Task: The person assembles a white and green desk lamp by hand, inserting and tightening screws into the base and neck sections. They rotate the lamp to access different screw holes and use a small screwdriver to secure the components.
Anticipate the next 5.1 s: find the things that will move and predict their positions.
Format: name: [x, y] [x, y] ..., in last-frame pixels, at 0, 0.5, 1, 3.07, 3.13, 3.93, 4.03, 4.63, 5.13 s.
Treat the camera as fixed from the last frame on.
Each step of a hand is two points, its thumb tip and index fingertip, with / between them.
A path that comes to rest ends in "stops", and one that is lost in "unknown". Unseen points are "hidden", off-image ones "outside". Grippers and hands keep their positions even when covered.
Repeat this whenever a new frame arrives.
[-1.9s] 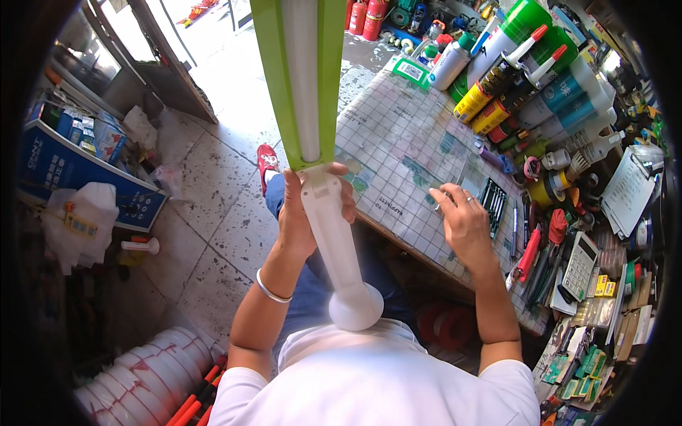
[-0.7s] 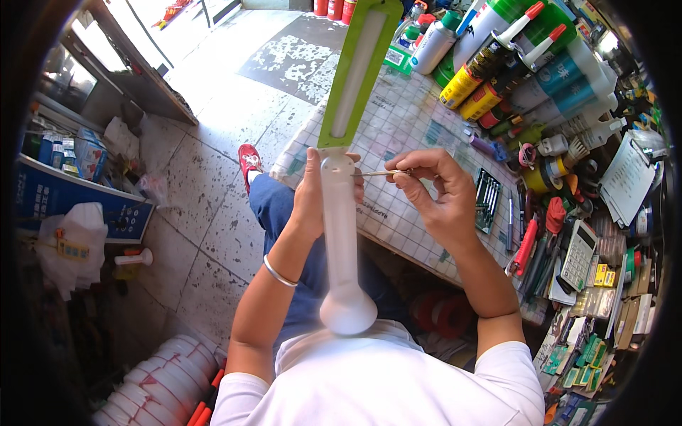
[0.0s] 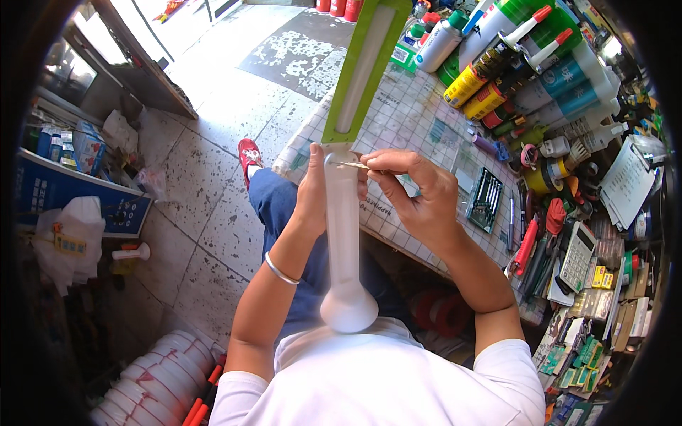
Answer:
right hand: [373, 174]/[377, 161] [369, 188]/[370, 174] [362, 176]/[377, 172] [374, 169]/[379, 164] [372, 171]/[375, 165] [365, 162]/[379, 164] [367, 164]/[380, 163] [368, 168]/[386, 164] [358, 169]/[381, 168]

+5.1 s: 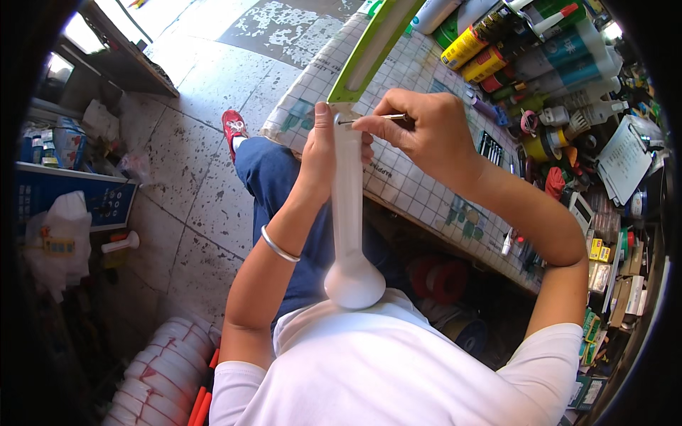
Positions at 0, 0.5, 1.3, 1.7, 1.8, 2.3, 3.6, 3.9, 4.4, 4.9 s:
small metal screwdriver: [371, 118] [362, 120] [364, 126] [365, 126] [367, 126] [372, 121] [356, 95] [348, 93] [363, 101] [349, 96]
left hand: [316, 101]/[364, 125] [315, 101]/[364, 127] [314, 101]/[362, 124] [316, 100]/[360, 124] [315, 102]/[360, 124] [314, 102]/[362, 124] [318, 102]/[355, 112] stops
right hand: [360, 126]/[384, 126] [375, 123]/[395, 123] [368, 126]/[387, 120] [365, 136]/[385, 126] [366, 133]/[388, 122] [376, 131]/[396, 118] [353, 127]/[354, 115] [346, 127]/[350, 118] [363, 137]/[366, 123] [351, 128]/[354, 119]

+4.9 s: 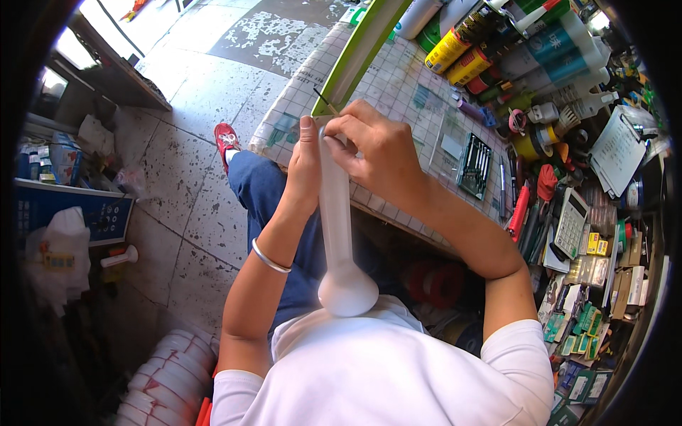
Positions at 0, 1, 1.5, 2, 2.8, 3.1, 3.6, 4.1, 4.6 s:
small metal screwdriver: [331, 108] [334, 105] [470, 162] [395, 133] [370, 132] [370, 128] [370, 135] stops
right hand: [335, 140]/[337, 131] [343, 137]/[345, 129] [462, 161]/[460, 155] [392, 139]/[391, 130] [381, 136]/[389, 133] [381, 126]/[398, 140] [375, 140]/[387, 146] [393, 152]/[394, 145] [377, 142]/[387, 137]

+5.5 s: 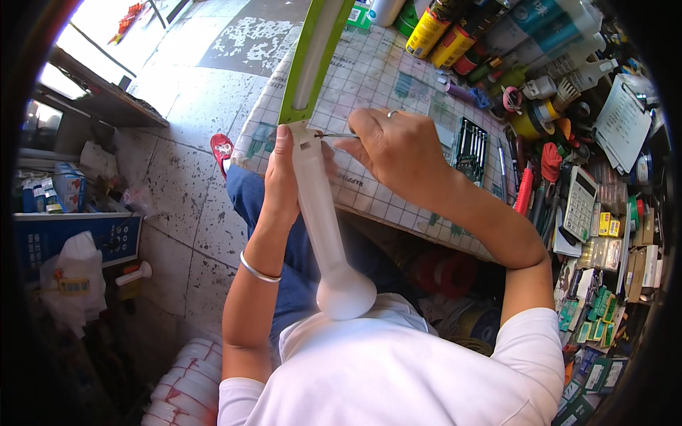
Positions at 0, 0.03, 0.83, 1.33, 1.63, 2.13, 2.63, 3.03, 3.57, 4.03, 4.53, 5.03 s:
white and green desk lamp: [304, 143] [303, 143] [305, 143] [306, 143] [306, 143] [307, 143] [307, 143] [306, 143] [303, 141] [307, 140] [314, 152] [328, 159]
small metal screwdriver: [343, 135] [341, 135] [343, 135] [341, 136] [337, 134] [350, 127] [374, 134] [410, 122] [449, 112] [406, 164] [395, 164] [379, 165]
left hand: [279, 127]/[320, 136] [279, 126]/[320, 135] [279, 128]/[320, 136] [279, 127]/[321, 135] [280, 126]/[321, 134] [281, 127]/[322, 136] [281, 126]/[322, 136] [280, 127]/[323, 134] [273, 129]/[319, 135] [277, 125]/[320, 128] [287, 144]/[328, 142] [330, 203]/[346, 163]
right hand: [356, 142]/[360, 133] [361, 141]/[363, 132] [352, 144]/[365, 130] [347, 140]/[352, 125] [348, 137]/[346, 123] [351, 130]/[351, 112] [356, 105]/[362, 124] [327, 139]/[336, 134] [441, 117]/[444, 112] [390, 177]/[396, 147] [311, 229]/[328, 180] [334, 142]/[322, 110]

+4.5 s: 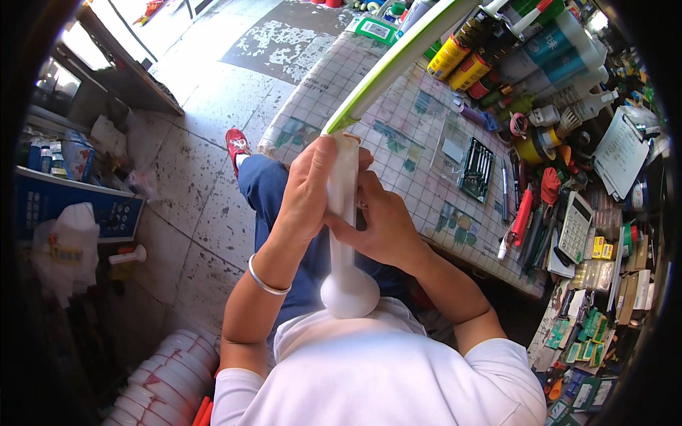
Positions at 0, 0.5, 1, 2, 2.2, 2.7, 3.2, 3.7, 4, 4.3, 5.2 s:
white and green desk lamp: [343, 148] [360, 153] [359, 153] [342, 155] [344, 162] [379, 183] [394, 195] [394, 184] [388, 165] [372, 161] [351, 155]
small metal screwdriver: [413, 169] [404, 164] [403, 165] [403, 169] [389, 181] hidden hidden hidden hidden hidden hidden
left hand: [323, 135]/[357, 141] [360, 189]/[371, 162] [365, 199]/[372, 163] [350, 204]/[352, 153] [353, 206]/[355, 156] [393, 221]/[372, 165] [402, 230]/[378, 174] [382, 240]/[362, 194] [367, 241]/[379, 220] [367, 220]/[377, 199] [356, 201]/[365, 183]
right hand: [329, 220]/[350, 178] [369, 138]/[358, 111] [360, 141]/[354, 122] [442, 106]/[382, 99] [443, 143]/[402, 123] [454, 137]/[402, 142] [469, 152]/[415, 151] [458, 128]/[411, 132] [440, 93]/[388, 103] [415, 108]/[390, 108] [396, 175]/[407, 151]

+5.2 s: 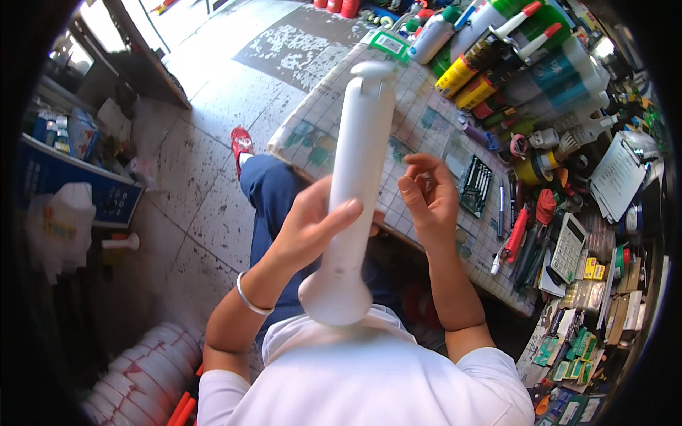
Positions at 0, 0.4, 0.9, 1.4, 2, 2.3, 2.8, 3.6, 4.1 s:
white and green desk lamp: [358, 160] [382, 195] [376, 210] [369, 210] [344, 290] [305, 244] [281, 204] [308, 158] [338, 156]
left hand: [360, 203]/[368, 188] [355, 260]/[364, 230] [384, 248]/[367, 182] [373, 244]/[362, 183] [316, 232]/[310, 184] [284, 241]/[277, 187] [264, 214]/[277, 170] [276, 138]/[333, 129] [301, 129]/[360, 129]
right hand: [398, 183]/[410, 160] [418, 183]/[409, 140] [416, 202]/[412, 169] [419, 197]/[416, 167] [375, 155]/[369, 130] [340, 163]/[331, 141] [332, 156]/[329, 135] [368, 67]/[401, 59] [360, 84]/[333, 68]

